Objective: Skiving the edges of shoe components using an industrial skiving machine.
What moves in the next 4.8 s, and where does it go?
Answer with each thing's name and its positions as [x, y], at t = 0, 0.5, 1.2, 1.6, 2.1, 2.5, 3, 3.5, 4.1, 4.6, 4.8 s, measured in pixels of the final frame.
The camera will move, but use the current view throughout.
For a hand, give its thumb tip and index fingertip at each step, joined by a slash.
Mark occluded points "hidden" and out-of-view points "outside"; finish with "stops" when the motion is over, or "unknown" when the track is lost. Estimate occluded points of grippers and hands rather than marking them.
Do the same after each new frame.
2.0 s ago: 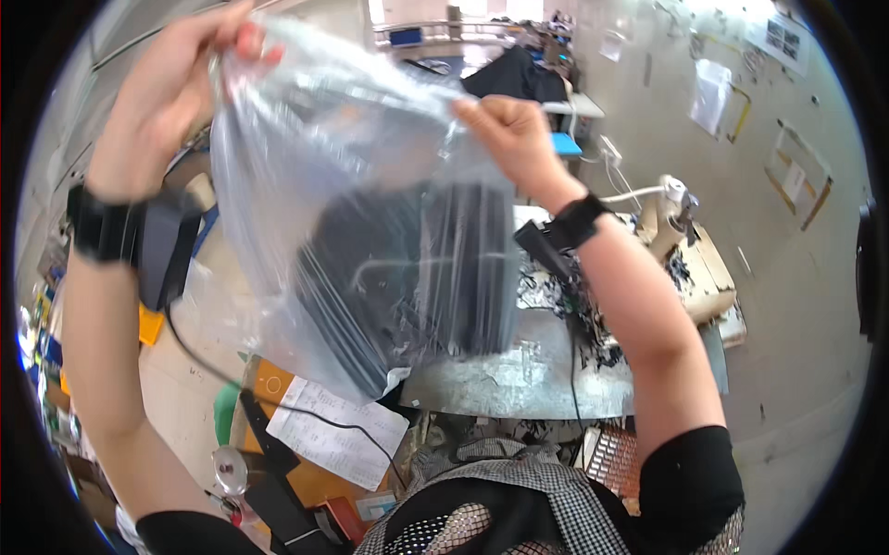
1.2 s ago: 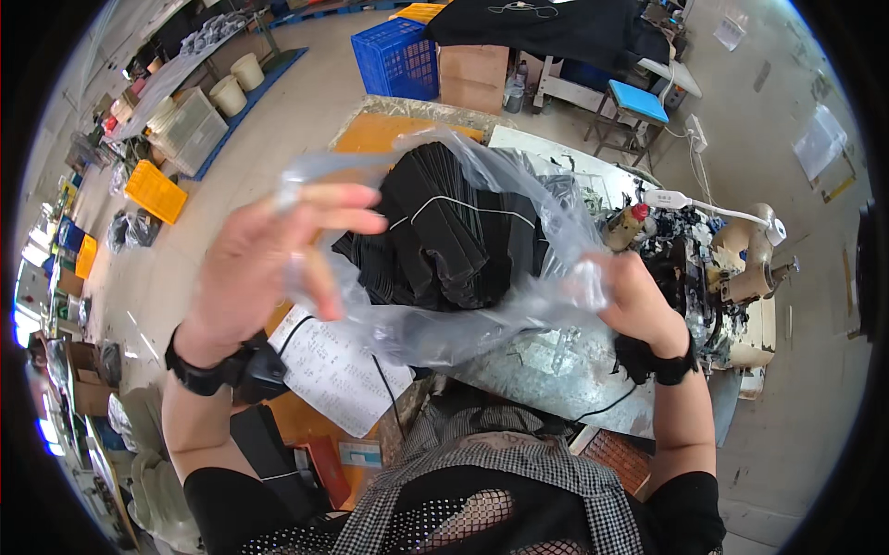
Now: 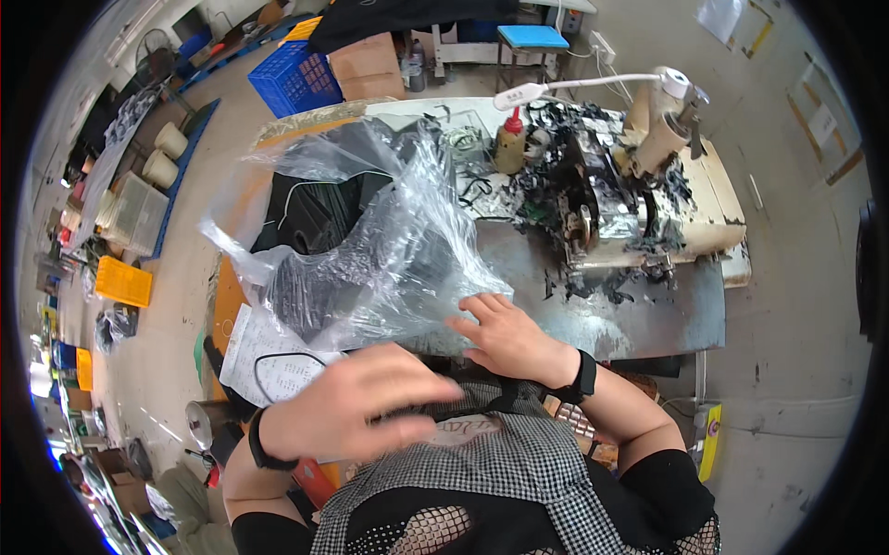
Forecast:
wooden stool with woven brown seat: [590, 423] [629, 401] [624, 414] [670, 393] stops
left hand: [431, 432]/[451, 394] [502, 363]/[513, 341] [467, 380]/[487, 361] [449, 372]/[467, 346] [548, 362]/[555, 339] [528, 357]/[536, 333] [703, 431]/[708, 409] [737, 409]/[732, 397] [742, 437]/[737, 436] [726, 443]/[724, 433] [769, 387]/[777, 366]
right hand: [475, 352]/[457, 330] [561, 408]/[569, 388] [582, 464]/[599, 446] [644, 480]/[665, 454] [754, 426]/[764, 375] [699, 241]/[712, 205] [653, 140]/[652, 121] [658, 199]/[659, 189] [640, 215]/[644, 210] [661, 210]/[661, 208] [662, 206]/[661, 205]

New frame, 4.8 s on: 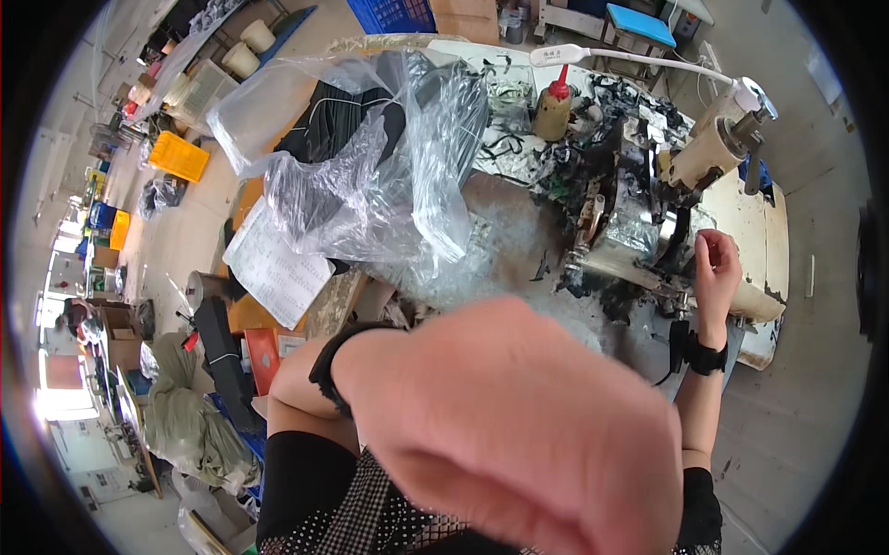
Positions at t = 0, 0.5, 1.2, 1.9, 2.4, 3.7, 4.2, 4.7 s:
left hand: outside/[631, 550] [425, 473]/[484, 441] [377, 270]/[391, 265] [417, 307]/[426, 258] [433, 281]/[434, 261] [624, 238]/[625, 220] [630, 235]/[627, 218] [630, 201]/[631, 193]
right hand: [701, 237]/[700, 236] [699, 241]/[699, 239] [747, 253]/[752, 241] [747, 251]/[750, 244] [809, 203]/[785, 197] [648, 258]/[653, 228] [646, 261]/[652, 230] [700, 201]/[703, 183]

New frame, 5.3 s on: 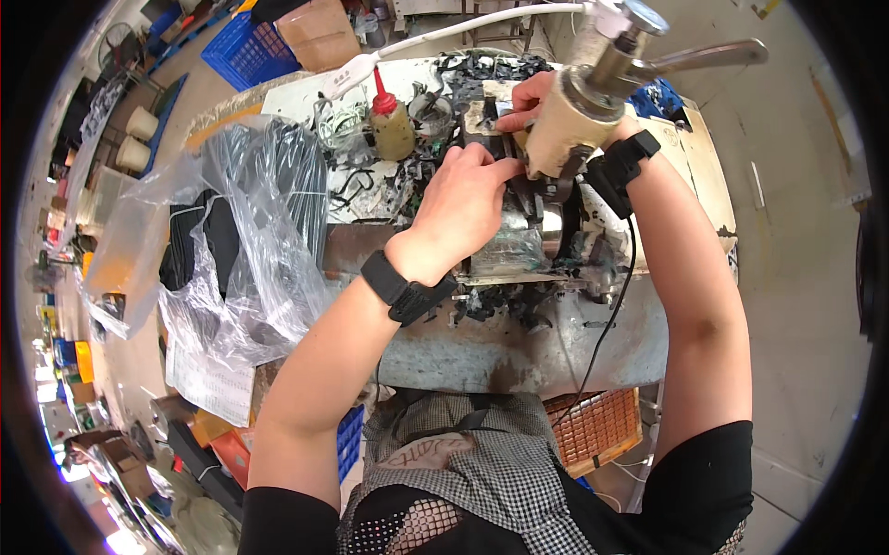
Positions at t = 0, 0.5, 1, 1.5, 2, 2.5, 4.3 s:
left hand: [496, 187]/[515, 170] [494, 188]/[529, 166] [482, 217]/[497, 188] [352, 335]/[355, 314] [352, 357]/[353, 338] [355, 370]/[354, 351] [357, 406]/[363, 393]
right hand: [509, 108]/[531, 120] [520, 130]/[534, 119] [559, 113]/[557, 110] [570, 113]/[562, 109] [555, 112]/[559, 111] [563, 106]/[560, 109] [779, 71]/[773, 67]

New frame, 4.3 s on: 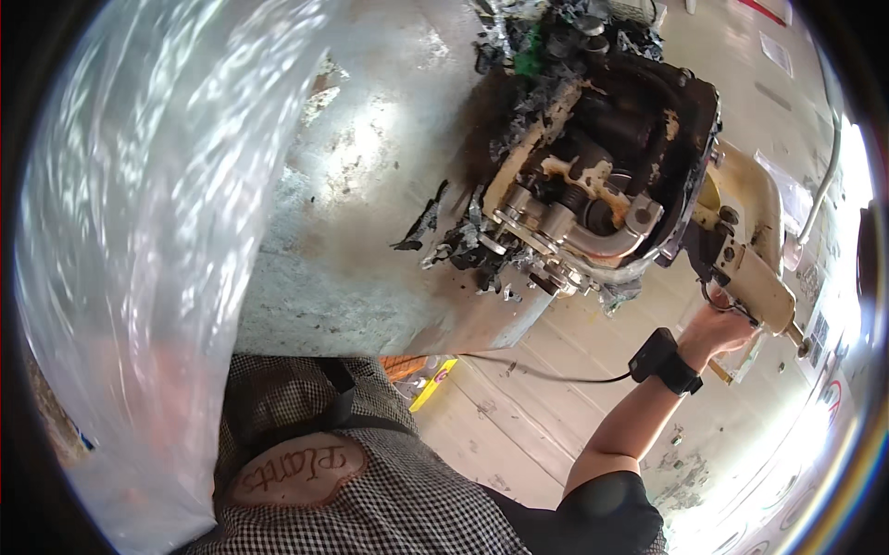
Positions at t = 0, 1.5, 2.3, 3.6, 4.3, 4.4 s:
left hand: [191, 403]/[197, 374] [167, 382]/[179, 357] [176, 367]/[187, 335] [166, 362]/[188, 334] [207, 415]/[212, 377] [223, 430]/[228, 390]
right hand: [769, 311]/[765, 296] [761, 238]/[731, 224] [773, 342]/[769, 328] [826, 347]/[808, 346] [813, 333]/[794, 334] [812, 325]/[794, 324]

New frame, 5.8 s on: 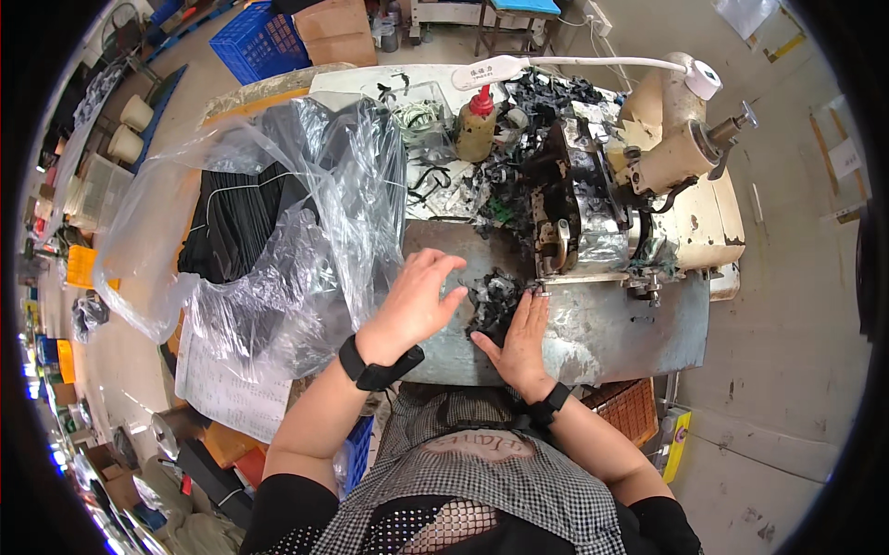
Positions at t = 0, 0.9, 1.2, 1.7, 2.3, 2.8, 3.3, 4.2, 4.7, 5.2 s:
oil bottle with red nozzle: [475, 132] [475, 132] [475, 132] [475, 132] [474, 132] [441, 123] [454, 130] [448, 138] stops
pile of black skiving scraps: [493, 305] [496, 196] [492, 207] [501, 198] [489, 183] [477, 151] [500, 138] [521, 128] stops
left hand: [461, 293]/[462, 264] [454, 309]/[450, 272] [447, 289]/[443, 261] [463, 166]/[453, 141] [479, 120]/[457, 104] [446, 119]/[435, 107] [454, 129]/[439, 110] [434, 190]/[456, 180] [559, 276]/[560, 251] [577, 157]/[566, 125]
right hand: [472, 338]/[531, 294] [480, 228]/[510, 197] [445, 266]/[444, 240] [475, 253]/[486, 224] [469, 232]/[468, 196] [469, 187]/[474, 159] [472, 165]/[475, 162] [440, 200]/[438, 161] [622, 312]/[620, 291] [659, 191]/[652, 182]

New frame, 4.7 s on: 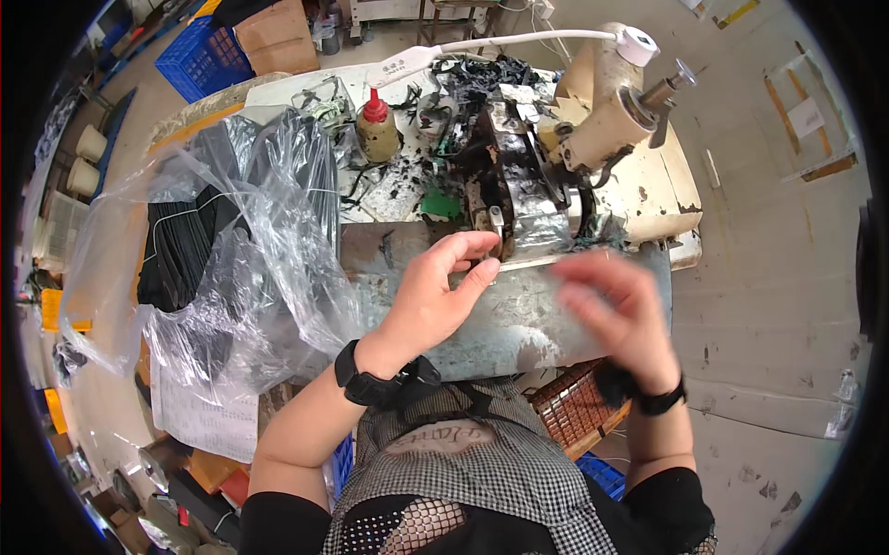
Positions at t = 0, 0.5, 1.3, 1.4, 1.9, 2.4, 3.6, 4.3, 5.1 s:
left hand: [494, 265]/[495, 240] [505, 141]/[490, 111] [553, 208]/[560, 195] [549, 207]/[556, 195] [548, 206]/[554, 195] [543, 208]/[551, 196] [551, 209]/[556, 195] stops
right hand: [563, 297]/[560, 275] [601, 167]/[593, 158] [546, 117]/[561, 120] [539, 123]/[550, 120] [524, 121]/[548, 112] [528, 122]/[553, 109] [524, 125]/[528, 106] stops

